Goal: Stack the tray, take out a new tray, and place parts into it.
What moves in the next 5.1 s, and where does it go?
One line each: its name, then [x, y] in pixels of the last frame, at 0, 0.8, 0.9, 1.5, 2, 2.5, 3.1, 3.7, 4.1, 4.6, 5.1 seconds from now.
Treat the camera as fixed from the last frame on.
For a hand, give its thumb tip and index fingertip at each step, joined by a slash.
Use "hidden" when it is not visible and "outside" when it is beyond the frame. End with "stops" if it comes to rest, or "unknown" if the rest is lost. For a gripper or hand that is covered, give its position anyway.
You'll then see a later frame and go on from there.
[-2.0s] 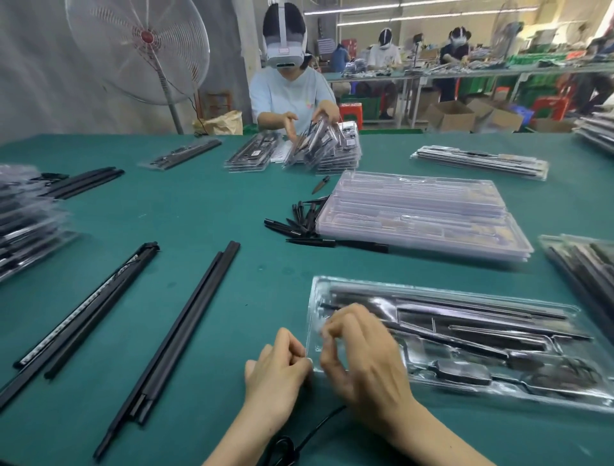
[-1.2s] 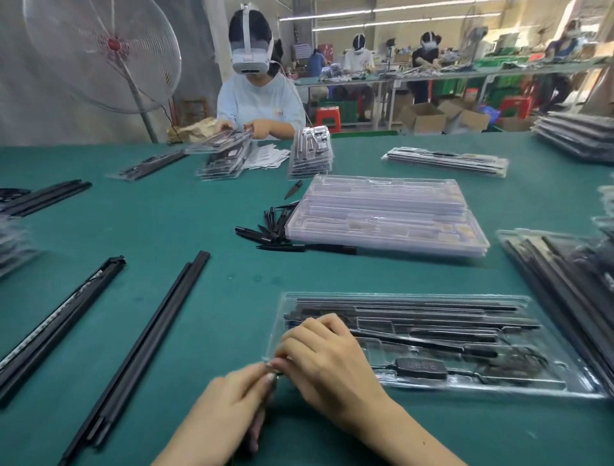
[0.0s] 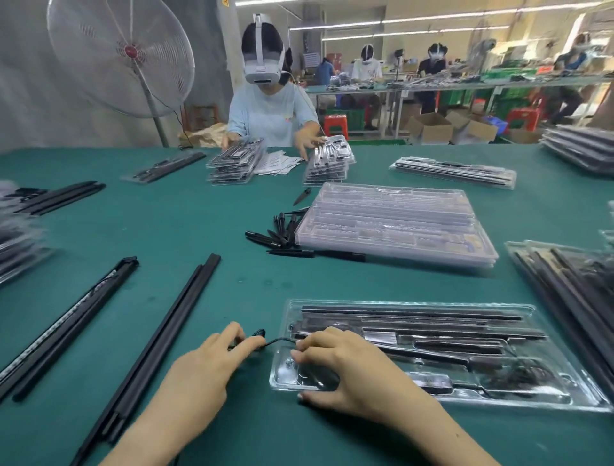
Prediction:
clear plastic tray filled with black parts: [434, 354] [435, 355] [435, 356] [437, 356] [423, 353] [415, 353] [416, 355] [417, 351] stops
black bundled USB cable: [257, 336] [230, 369] [232, 353] [213, 342] [213, 342] [213, 342] [224, 330] [226, 322] stops
left hand: [218, 365]/[271, 326] [165, 415]/[165, 433] [125, 378]/[128, 381] [280, 360]/[268, 391] [278, 361]/[277, 369] [283, 357]/[271, 364] [272, 342]/[268, 335] [265, 352]/[248, 350] [296, 347]/[267, 359] [298, 355]/[258, 368] [289, 352]/[276, 367]
right hand: [296, 391]/[288, 350] [297, 394]/[290, 357] [297, 395]/[291, 356] [307, 365]/[291, 360] [316, 369]/[281, 368] [308, 365]/[281, 378] [280, 342]/[268, 324] [285, 367]/[269, 316] [289, 361]/[261, 305] [286, 362]/[269, 310] [286, 334]/[279, 305]

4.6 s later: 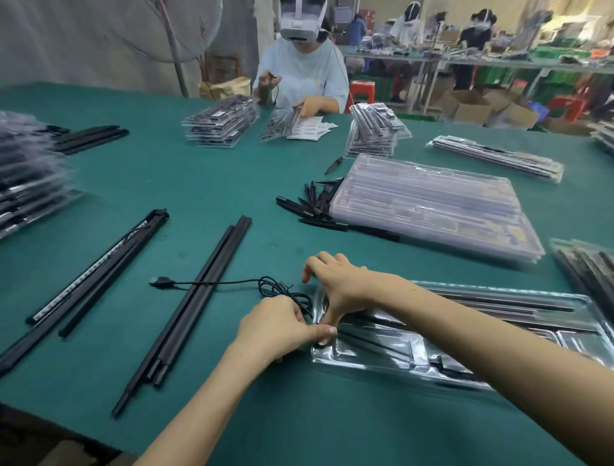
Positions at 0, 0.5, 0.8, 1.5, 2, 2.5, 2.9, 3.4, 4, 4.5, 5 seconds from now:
clear plastic tray filled with black parts: [465, 336] [454, 335] [425, 366] [430, 376] [429, 378] [433, 376] [434, 375] [442, 380] [422, 365] [425, 355] [459, 327]
black bundled USB cable: [280, 291] [280, 291] [280, 291] [280, 291] [280, 291] [280, 291] [280, 291] [280, 291] [280, 291] [292, 304] hidden
left hand: [335, 327]/[294, 334] [330, 323]/[314, 335] [311, 323]/[312, 335] [307, 336]/[307, 334] [303, 341]/[309, 324] [306, 342]/[314, 326] [296, 346]/[297, 317] [295, 348]/[296, 318] [299, 331]/[296, 322] [308, 295]/[299, 286] [548, 355]/[532, 348]
right hand: [318, 331]/[303, 279] [323, 305]/[314, 275] [314, 298]/[318, 270] [299, 319]/[303, 277] [306, 326]/[314, 287] [303, 326]/[307, 295] [300, 328]/[309, 292] [301, 324]/[311, 288] [413, 310]/[420, 311] [412, 286]/[416, 290] [451, 238]/[484, 280]

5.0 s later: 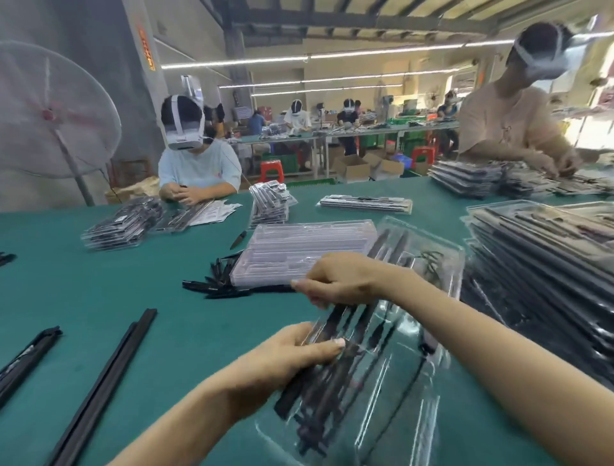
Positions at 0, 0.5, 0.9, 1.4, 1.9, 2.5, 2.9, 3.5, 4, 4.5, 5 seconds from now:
clear plastic tray filled with black parts: [374, 351] [508, 362] [474, 301] stops
clear plastic clamshell tray: hidden hidden hidden hidden hidden hidden hidden hidden [314, 257] [316, 262] [326, 179]
nested spare clear plastic trays: hidden hidden hidden hidden hidden hidden hidden hidden [314, 253] [316, 259] [324, 175]
left hand: [347, 344]/[355, 344] [477, 341]/[459, 340] [408, 326]/[415, 328] [306, 292]/[282, 266] [306, 292]/[284, 266] [305, 297]/[297, 266] [302, 295]/[304, 265] [296, 299]/[299, 270] [305, 311]/[309, 285] [304, 294]/[302, 262] [302, 294]/[300, 264]
right hand: [288, 280]/[322, 305] [354, 334]/[362, 329] [335, 287]/[333, 279] [315, 273]/[315, 271] [314, 272]/[317, 273] [313, 270]/[320, 275] [317, 266]/[318, 275] [314, 274]/[316, 273] [316, 266]/[315, 268] [326, 258]/[314, 258] [343, 162]/[341, 168]

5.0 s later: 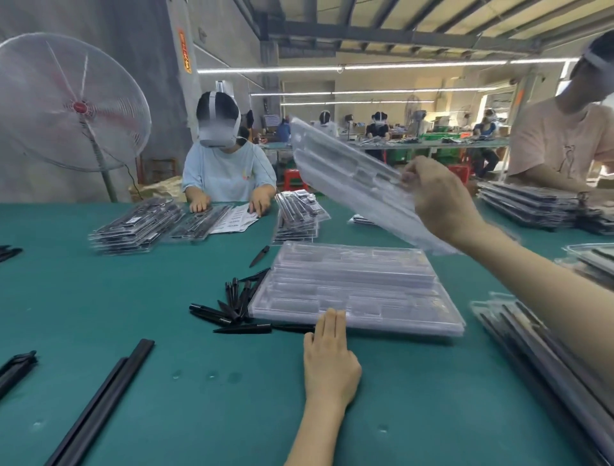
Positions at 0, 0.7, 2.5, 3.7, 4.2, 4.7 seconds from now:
clear plastic clamshell tray: [384, 194] [359, 388] [342, 344] hidden hidden [410, 452]
nested spare clear plastic trays: [382, 188] [354, 365] [403, 179] hidden hidden [417, 341]
left hand: [339, 343]/[337, 300] [317, 400]/[324, 400] [301, 375]/[296, 370] unknown
right hand: [412, 174]/[406, 182] [330, 412]/[339, 424] [483, 191]/[479, 204] unknown

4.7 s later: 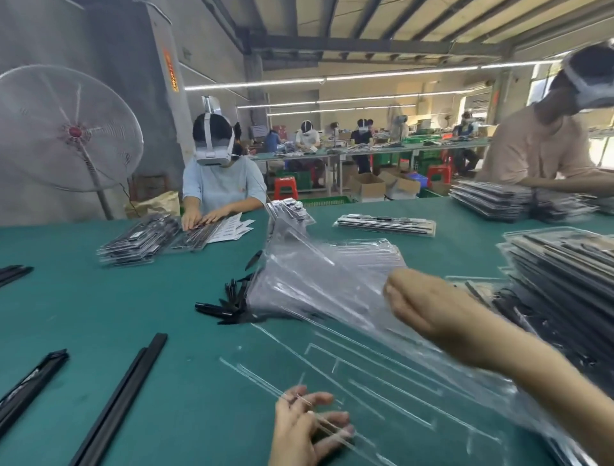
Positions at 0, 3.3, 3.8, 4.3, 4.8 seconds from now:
clear plastic clamshell tray: [374, 394] hidden [336, 398] stops
nested spare clear plastic trays: [384, 317] [332, 271] stops
long black tube: [125, 404] [125, 404] [97, 449] [107, 415] [187, 376]

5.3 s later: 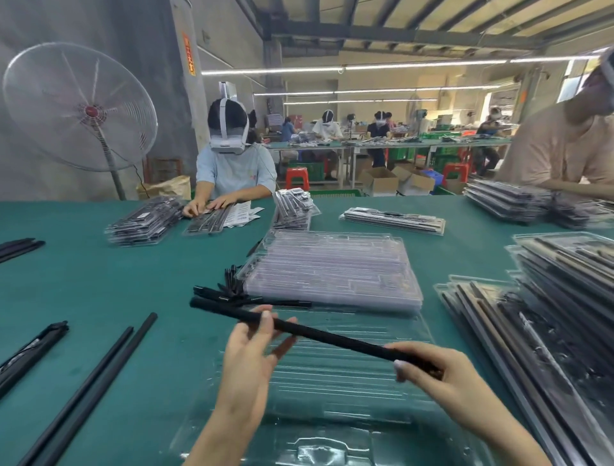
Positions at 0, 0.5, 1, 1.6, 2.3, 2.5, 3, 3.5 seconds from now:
long black tube: [317, 335] [336, 369] [326, 377] [333, 378] [318, 378] stops
short black plastic stake: hidden hidden hidden hidden [239, 298] [249, 299] [367, 367] [387, 417]
left hand: [265, 315]/[271, 313] [248, 363]/[245, 360] [210, 365]/[225, 364] [198, 359]/[224, 357] [252, 296]/[249, 292] [255, 297]/[259, 292] [366, 371]/[378, 356] [384, 465]/[396, 439]
right hand: [393, 364]/[382, 352] [409, 380]/[405, 375] [405, 390]/[399, 390] [403, 392]/[390, 368] [380, 399]/[385, 388] [387, 385]/[392, 376] [410, 368]/[407, 364] [410, 357]/[402, 352]

